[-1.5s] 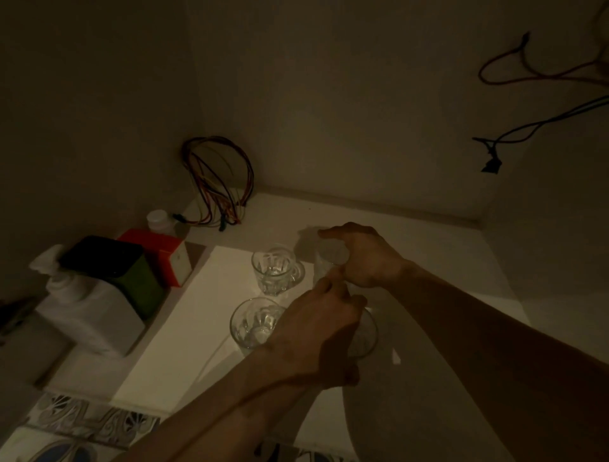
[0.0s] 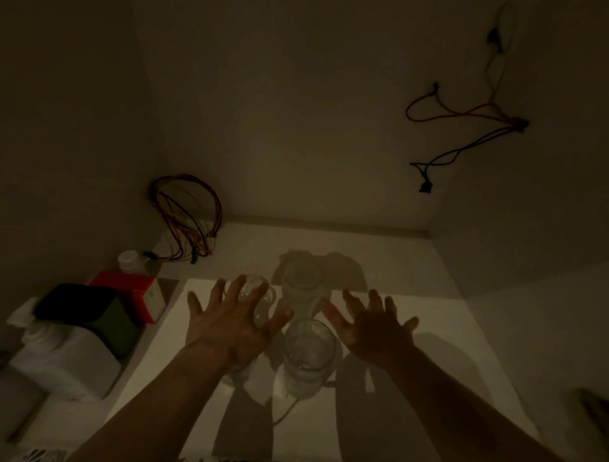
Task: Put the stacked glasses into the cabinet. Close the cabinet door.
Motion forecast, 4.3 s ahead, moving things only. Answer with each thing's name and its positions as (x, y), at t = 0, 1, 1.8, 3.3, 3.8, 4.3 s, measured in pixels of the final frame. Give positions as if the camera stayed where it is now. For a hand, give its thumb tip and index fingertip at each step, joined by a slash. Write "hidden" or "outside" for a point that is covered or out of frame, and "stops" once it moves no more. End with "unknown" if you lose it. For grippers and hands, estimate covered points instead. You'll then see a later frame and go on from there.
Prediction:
left hand: (288, 310)/(265, 279) (345, 351)/(295, 310) unknown
right hand: (325, 302)/(345, 287) (372, 336)/(389, 316) unknown

